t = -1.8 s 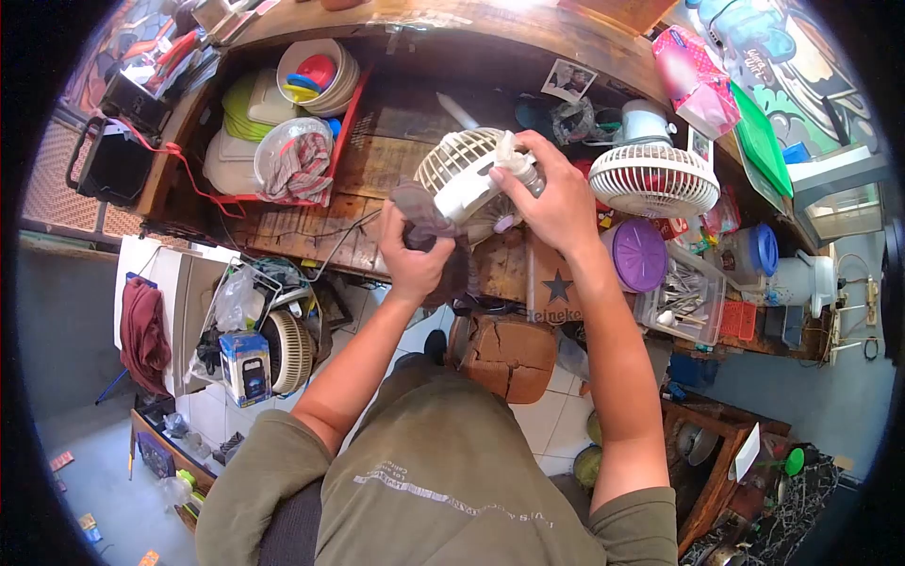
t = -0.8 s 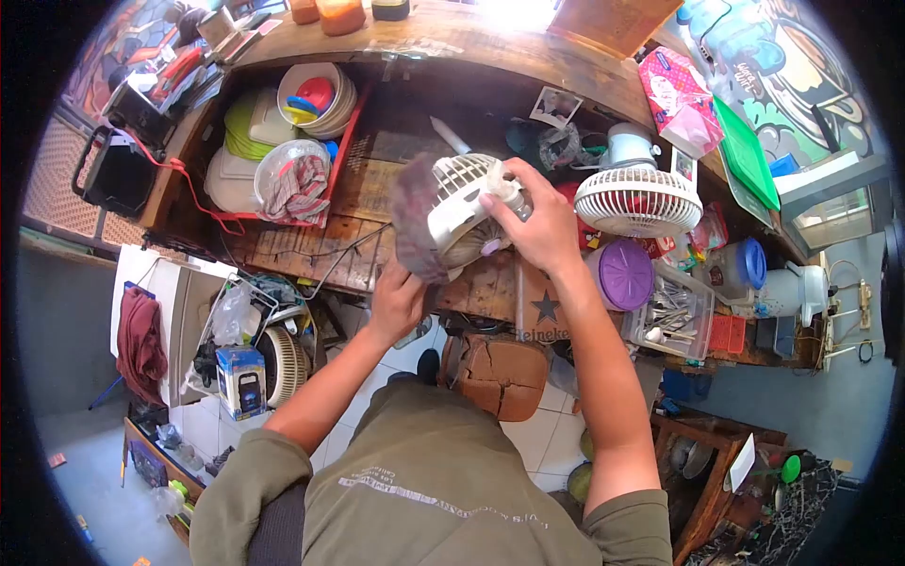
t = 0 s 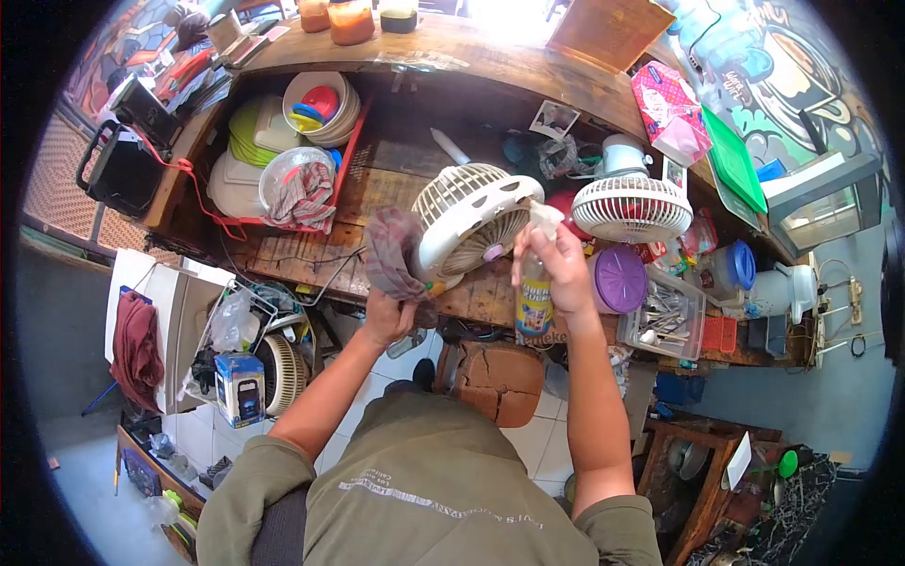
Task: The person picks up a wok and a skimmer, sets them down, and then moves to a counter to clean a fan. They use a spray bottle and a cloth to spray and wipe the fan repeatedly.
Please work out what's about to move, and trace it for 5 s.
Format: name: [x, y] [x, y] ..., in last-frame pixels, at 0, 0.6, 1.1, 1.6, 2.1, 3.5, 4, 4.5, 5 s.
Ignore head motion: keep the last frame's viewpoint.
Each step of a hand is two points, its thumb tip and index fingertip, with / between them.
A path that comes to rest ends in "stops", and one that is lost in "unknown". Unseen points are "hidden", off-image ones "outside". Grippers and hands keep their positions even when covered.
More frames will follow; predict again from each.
small white fan with cartoon face: [474, 221] [476, 220] [489, 216] [482, 212] [476, 201] [481, 235] [476, 232] [464, 221] [465, 222]
dark plaid cloth: [393, 255] [396, 214] [454, 212] [431, 223] [428, 217] [500, 199] [478, 196] [385, 209] [414, 186]
spray bottle: [534, 283] [534, 284] [526, 196] [536, 211] [533, 203] [529, 218] [538, 228] stops
left hand: [411, 290]/[414, 283] [400, 242]/[406, 227] [453, 241]/[459, 215] [428, 260]/[426, 245] [423, 252]/[424, 244] [472, 220]/[496, 192] [430, 224]/[452, 190] [403, 232]/[394, 208] [409, 229]/[394, 192]
right hand: [538, 230]/[526, 224] [546, 226]/[522, 234] [511, 201]/[533, 162] [507, 214]/[523, 182] [505, 215]/[520, 180] [508, 226]/[528, 198] [514, 231]/[531, 210] [517, 229]/[531, 209] [518, 233]/[533, 217]

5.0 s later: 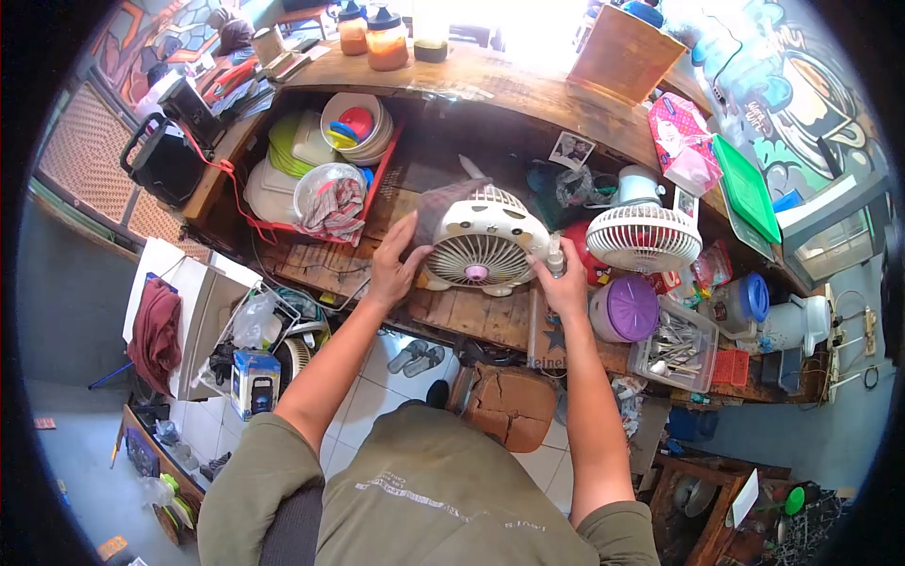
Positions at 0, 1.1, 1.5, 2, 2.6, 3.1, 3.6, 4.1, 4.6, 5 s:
dark plaid cloth: [438, 207] [428, 160] [469, 187] [584, 311] [602, 349] [598, 377] [609, 378] [603, 413] [614, 421] [623, 431]
spray bottle: [554, 258] [552, 318] [550, 328] [547, 380] [508, 356] [528, 361] [519, 361] [533, 360] [590, 408] [605, 408]
left hand: [431, 247]/[419, 211] [383, 162]/[383, 132] [433, 202]/[432, 174] [555, 322]/[552, 303] [508, 333]/[541, 282] [556, 376]/[550, 343] [548, 350]/[543, 319] [567, 353]/[556, 328] [612, 428]/[606, 399] [624, 429]/[620, 404]
right hand: [533, 257]/[548, 242] [564, 275]/[543, 275] [559, 286]/[543, 271] [609, 333]/[573, 320] [609, 354]/[613, 337] [616, 363]/[622, 340] [640, 387]/[655, 345] [653, 421]/[654, 414] [637, 406]/[644, 380] [638, 414]/[647, 374]

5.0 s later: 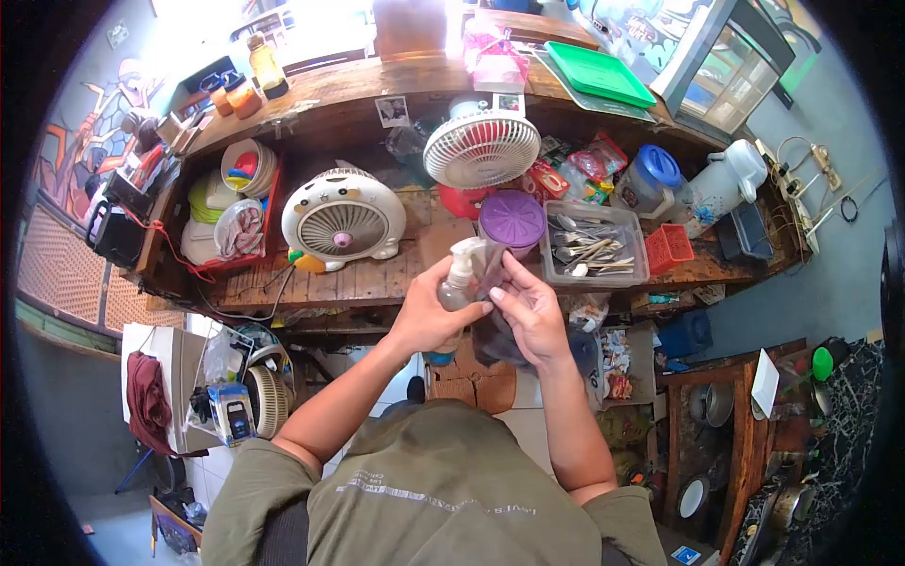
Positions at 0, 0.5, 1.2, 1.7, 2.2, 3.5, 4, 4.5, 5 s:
dark plaid cloth: [495, 314] [480, 293] [476, 286] [445, 252] [433, 232] [376, 195] [376, 201] [394, 218] [392, 219]
spray bottle: [455, 293] [444, 272] [388, 288] [348, 243] [348, 227] [295, 195] stops
left hand: [488, 309]/[474, 286] [481, 264]/[467, 245] [421, 303]/[409, 250] [376, 237]/[363, 224] [373, 223]/[359, 210] [308, 204]/[302, 178] stops
right hand: [501, 290]/[502, 251] [544, 311]/[542, 288] [500, 250]/[483, 259] [473, 224]/[454, 213] [447, 209]/[434, 199] [349, 223]/[352, 186] [349, 222]/[358, 189] [372, 223]/[375, 192] [385, 229]/[393, 203]

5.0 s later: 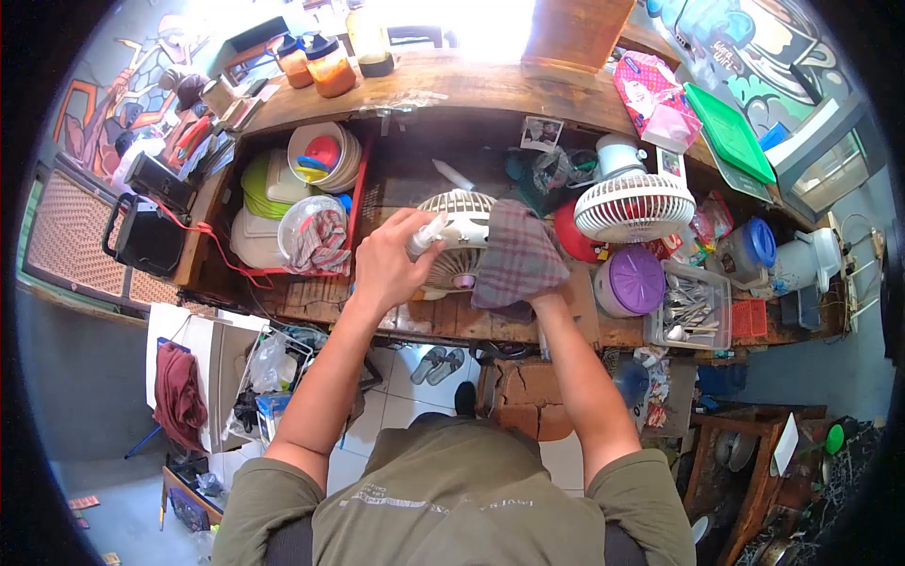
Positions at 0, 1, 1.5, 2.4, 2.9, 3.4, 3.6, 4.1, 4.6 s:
small white fan with cartoon face: [455, 241] [467, 238] [474, 242] [462, 240] [456, 238] [459, 240] [470, 240] [469, 242] [454, 239]
dark plaid cloth: [518, 259] [523, 281] [543, 274] [536, 246] [528, 251] [535, 244] [543, 257] [539, 262] [525, 234]
spray bottle: [424, 238] [425, 239] [424, 242] [428, 240] [427, 243] [429, 244] [430, 244] [431, 245] [403, 241]
left hand: [439, 242]/[439, 219] [441, 245]/[443, 218] [439, 245]/[444, 218] [443, 247]/[450, 219] [443, 246]/[451, 217] [447, 255]/[450, 218] [446, 255]/[453, 217] [446, 256]/[453, 215] [427, 254]/[419, 225]
right hand: [508, 270]/[520, 239] [476, 273]/[486, 247] [508, 272]/[522, 251] [516, 237]/[527, 218] [498, 238]/[513, 216] [515, 228]/[518, 209] [522, 236]/[528, 218] [506, 254]/[519, 238] [487, 235]/[502, 207]

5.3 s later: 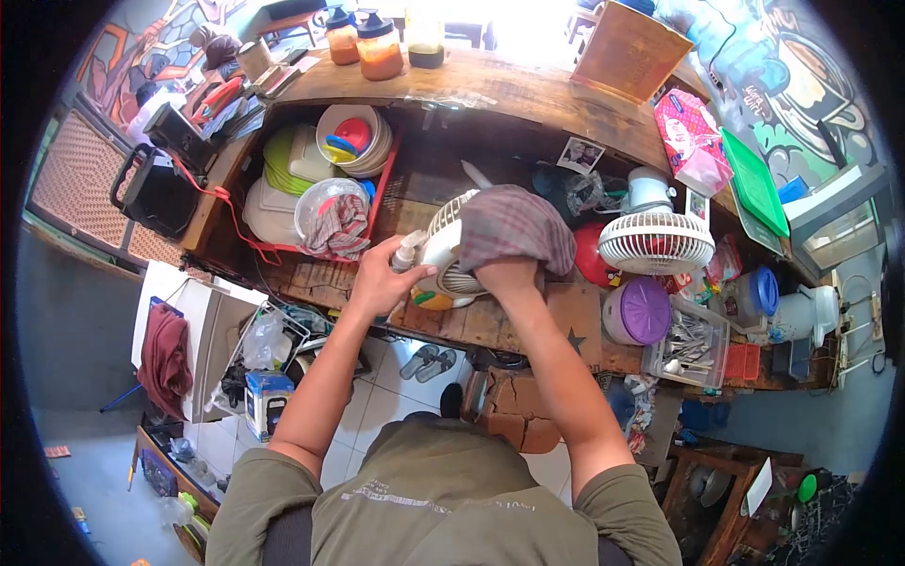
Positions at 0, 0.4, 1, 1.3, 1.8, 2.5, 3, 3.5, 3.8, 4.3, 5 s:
small white fan with cartoon face: [452, 248] [449, 243] [499, 243] [482, 241] [491, 246] [488, 245] [478, 245] [462, 251] [501, 247] stops
dark plaid cloth: [515, 231] [507, 238] [556, 288] [551, 254] [564, 255] [558, 247] [527, 232] [507, 239] [574, 300] [608, 439] [559, 459]
spray bottle: [407, 253] [417, 257] [413, 257] [400, 256] [413, 255] [413, 251] [416, 250] [421, 251] [418, 252] [446, 332] [502, 342]
left hand: [432, 270]/[424, 246] [436, 270]/[427, 247] [439, 269]/[428, 245] [423, 265]/[416, 242] [435, 264]/[428, 241] [437, 266]/[431, 240] [437, 266]/[430, 240] [438, 264]/[430, 242] [441, 267]/[433, 239] [469, 339]/[463, 318] [524, 352]/[511, 330]
right hand: [467, 237]/[469, 209] [466, 254]/[464, 229] [557, 258]/[559, 247] [537, 244]/[539, 232] [557, 243]/[556, 226] [550, 229]/[548, 211] [508, 228]/[504, 211] [482, 254]/[484, 227] [545, 319]/[551, 296] [596, 439]/[608, 418] [575, 440]/[575, 421]

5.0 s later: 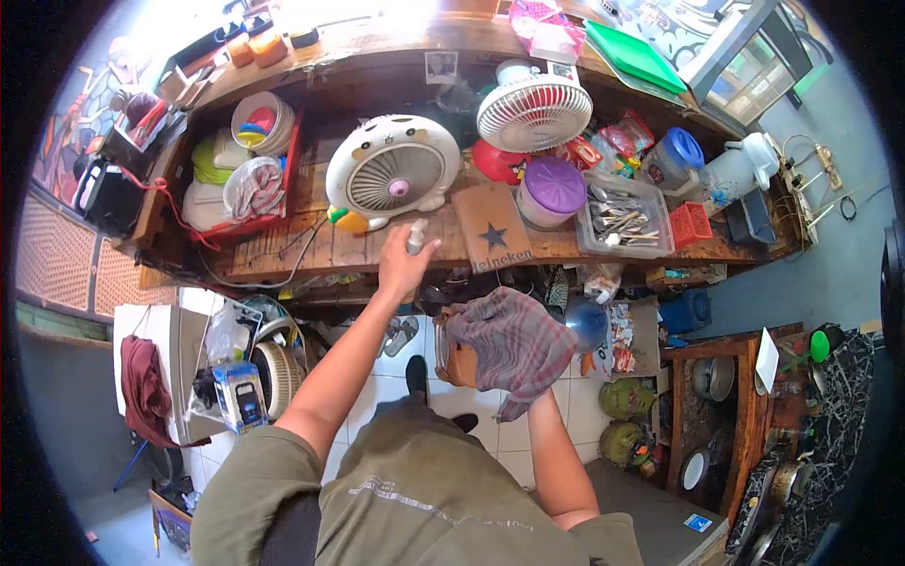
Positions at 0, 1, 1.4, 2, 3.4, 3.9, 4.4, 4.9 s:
small white fan with cartoon face: [393, 171] [393, 171] [389, 164] [387, 159] [377, 166] [372, 168] stops
dark plaid cloth: [512, 344] [489, 279] [449, 229] [443, 214] [435, 226] [436, 212] [432, 213] [432, 233]
spray bottle: [416, 241] [382, 202] [336, 124] [333, 113] [315, 124] [305, 131] [300, 133] [294, 136]
left hand: [438, 243]/[422, 229] [412, 198]/[391, 182] [358, 130]/[344, 116] [351, 118]/[341, 103] [340, 128]/[333, 117] [332, 129]/[325, 120] stops
right hand: [519, 316]/[515, 300] [478, 257]/[485, 247] [454, 201]/[460, 200] [395, 202]/[410, 191] [429, 183]/[434, 178] [426, 161]/[433, 169] [425, 173]/[430, 171] [430, 206]/[432, 195]

